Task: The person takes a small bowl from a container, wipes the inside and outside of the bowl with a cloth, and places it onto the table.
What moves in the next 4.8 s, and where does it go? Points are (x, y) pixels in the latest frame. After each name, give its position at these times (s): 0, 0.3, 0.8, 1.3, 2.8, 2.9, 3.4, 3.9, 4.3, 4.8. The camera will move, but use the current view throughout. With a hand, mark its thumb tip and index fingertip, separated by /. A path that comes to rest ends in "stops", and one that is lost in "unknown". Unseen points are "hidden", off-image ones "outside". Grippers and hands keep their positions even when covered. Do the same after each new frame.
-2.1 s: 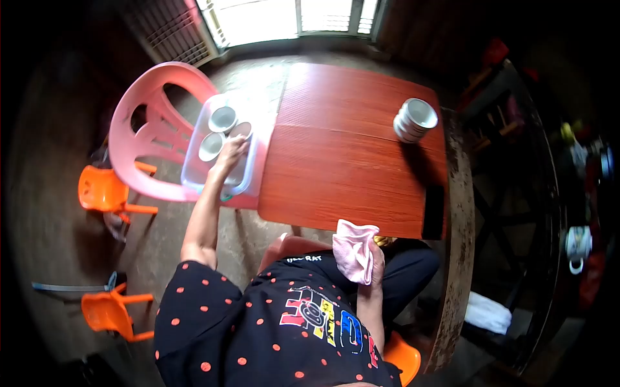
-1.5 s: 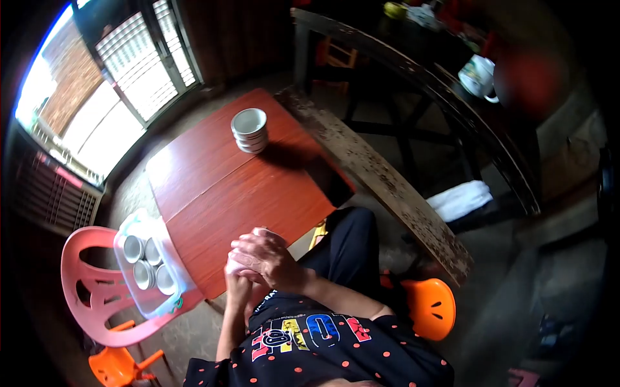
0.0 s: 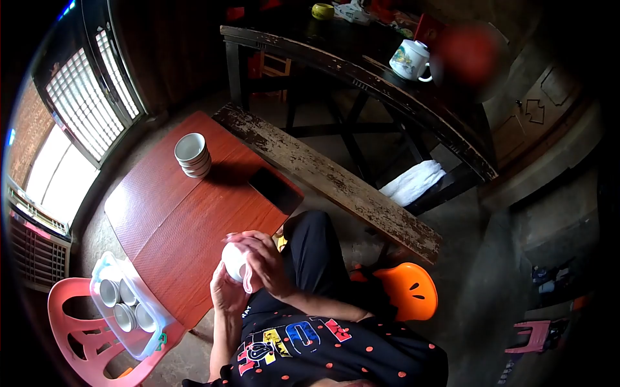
pink cloth: (247, 269) (245, 272) (250, 268) (240, 270) (235, 270) (240, 278) (257, 260) (272, 254) (272, 266) (240, 266)
left hand: (221, 263)/(236, 249) (240, 269)/(246, 261) (253, 279)/(254, 273) (232, 269)/(241, 257) (212, 265)/(227, 252) (206, 261)/(228, 250) (221, 272)/(230, 258) (240, 275)/(245, 265) (228, 263)/(238, 256) (210, 250)/(230, 242)
right hand: (250, 256)/(240, 242) (233, 264)/(234, 256) (236, 259)/(240, 261) (231, 262)/(222, 257) (234, 268)/(227, 254) (239, 282)/(234, 271) (237, 277)/(239, 248) (263, 235)/(254, 242) (252, 278)/(253, 236) (244, 282)/(238, 265)

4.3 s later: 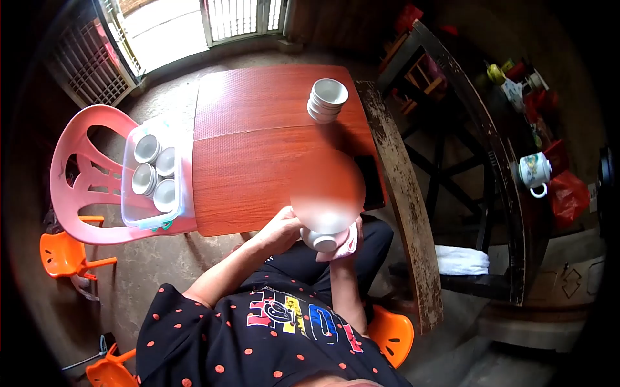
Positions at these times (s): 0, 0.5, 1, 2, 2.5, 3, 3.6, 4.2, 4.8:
small white bowl: (325, 230) (318, 212) (323, 219) (322, 220) (318, 216) (318, 226) (332, 227) (320, 218) (322, 223)
pink cloth: (344, 245) (322, 226) (346, 226) (335, 219) (323, 230) (333, 223) (334, 228) (328, 235) (343, 228)
left hand: (315, 215)/(323, 215) (300, 190)/(323, 198) (309, 208)/(318, 209) (308, 205)/(326, 205) (298, 196)/(322, 202) (318, 222)/(329, 214) (329, 239)/(338, 226) (300, 198)/(322, 202) (318, 225)/(327, 216)
right hand: (322, 243)/(344, 208) (314, 241)/(321, 224) (325, 227)/(341, 199) (333, 223)/(339, 200) (325, 233)/(325, 217) (339, 210)/(331, 200) (337, 211)/(335, 211) (326, 238)/(328, 223) (333, 224)/(333, 200)

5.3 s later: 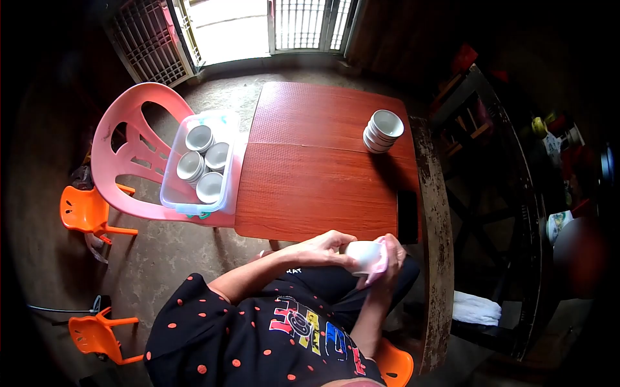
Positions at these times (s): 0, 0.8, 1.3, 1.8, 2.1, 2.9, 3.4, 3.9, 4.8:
small white bowl: (364, 257) (362, 235) (366, 241) (370, 249) (361, 246) (346, 258) (359, 254) (365, 253) (363, 264)
pink cloth: (380, 262) (348, 257) (382, 255) (387, 263) (374, 250) (360, 263) (361, 260) (363, 248) (375, 265)
left hand: (359, 262)/(364, 255) (345, 215)/(366, 226) (351, 228)/(366, 227) (357, 251)/(367, 241) (358, 249)/(366, 240) (341, 232)/(359, 234) (353, 250)/(365, 242) (358, 267)/(370, 251) (355, 263)/(370, 249)
right hand: (380, 243)/(375, 243) (354, 264)/(363, 248) (369, 251)/(391, 234) (380, 246)/(383, 238) (382, 234)/(377, 231) (367, 253)/(366, 241) (372, 240)/(367, 234) (379, 237)/(370, 227) (384, 251)/(378, 240)

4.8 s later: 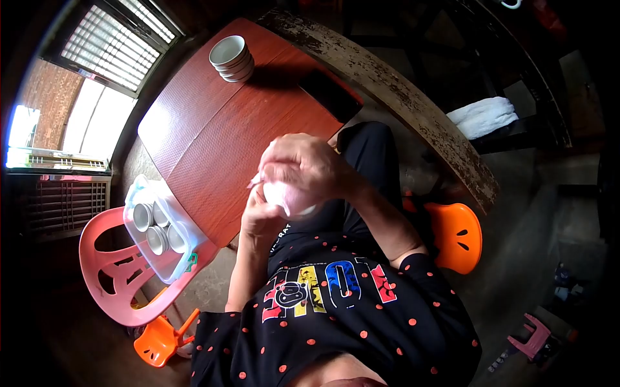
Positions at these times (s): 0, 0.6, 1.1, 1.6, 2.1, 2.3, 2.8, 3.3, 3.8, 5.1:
small white bowl: (289, 193) (271, 180) (272, 168) (291, 183) (269, 175) (269, 178) (278, 179) (285, 185) (272, 177) (286, 166)
pink cloth: (288, 191) (276, 169) (294, 159) (299, 165) (286, 167) (272, 167) (291, 159) (290, 168) (273, 156) (313, 149)
left hand: (273, 205)/(287, 172) (268, 205)/(276, 166) (269, 194)/(276, 158) (298, 212)/(297, 187) (230, 186)/(249, 161) (241, 195)/(262, 168) (275, 203)/(286, 179) (294, 209)/(292, 193) (267, 200)/(276, 166) (287, 196)/(290, 178)
right hand: (278, 172)/(268, 166) (280, 166)/(265, 154) (283, 167)/(283, 140) (288, 168)/(282, 156) (277, 181)/(267, 153) (275, 183)/(264, 162) (295, 169)/(282, 145) (282, 180)/(275, 172) (279, 173)/(264, 156) (286, 161)/(293, 139)

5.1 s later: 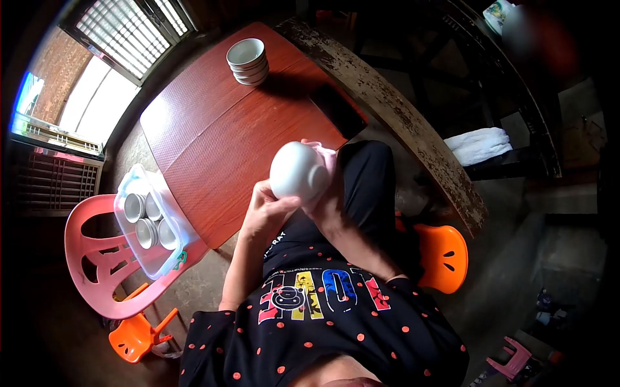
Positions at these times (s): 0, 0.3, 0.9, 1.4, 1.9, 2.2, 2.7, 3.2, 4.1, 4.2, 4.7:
small white bowl: (298, 173) (291, 181) (282, 172) (275, 178) (276, 177) (288, 179) (295, 190) (308, 188) (306, 186) (305, 184) (293, 184)
pink cloth: (325, 161) (309, 163) (314, 172) (281, 166) (292, 176) (287, 160) (284, 172) (309, 164) (312, 158) (316, 163) (303, 161)
left hand: (297, 202)/(300, 185) (275, 195)/(288, 178) (274, 193)/(282, 168) (266, 179)/(279, 160) (256, 174)/(274, 162) (283, 189)/(293, 171) (292, 210)/(302, 193) (306, 223)/(309, 211) (303, 214)/(302, 200) (307, 215)/(304, 199) (290, 200)/(293, 183)
right hand: (299, 169)/(307, 148) (296, 152)/(284, 145) (289, 170)/(293, 148) (281, 181)/(280, 156) (296, 191)/(291, 174) (298, 147)/(283, 154) (289, 177)/(281, 175) (303, 169)/(296, 169) (306, 162)/(302, 171) (311, 149)/(304, 167) (292, 163)/(292, 164)

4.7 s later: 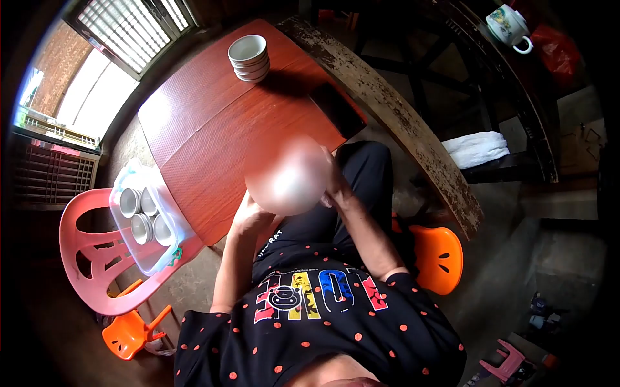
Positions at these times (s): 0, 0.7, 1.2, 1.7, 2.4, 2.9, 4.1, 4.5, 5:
small white bowl: (293, 182) (282, 182) (275, 170) (299, 172) (287, 168) (278, 160) (299, 170) (276, 164) (275, 166)
pink cloth: (303, 159) (289, 166) (299, 168) (322, 163) (307, 153) (289, 152) (304, 150) (288, 163) (283, 160)
left hand: (290, 198)/(292, 181) (270, 195)/(282, 179) (268, 187)/(273, 162) (303, 203)/(304, 191) (271, 181)/(290, 161) (289, 181)/(294, 166) (300, 209)/(306, 196) (249, 167)/(272, 154) (256, 170)/(268, 155)
right hand: (292, 160)/(291, 161) (292, 180)/(286, 156) (285, 165)/(283, 142) (315, 139)/(290, 149) (294, 149)/(288, 129) (287, 151)/(285, 124) (310, 152)/(290, 155) (275, 181)/(276, 148) (284, 167)/(281, 144)

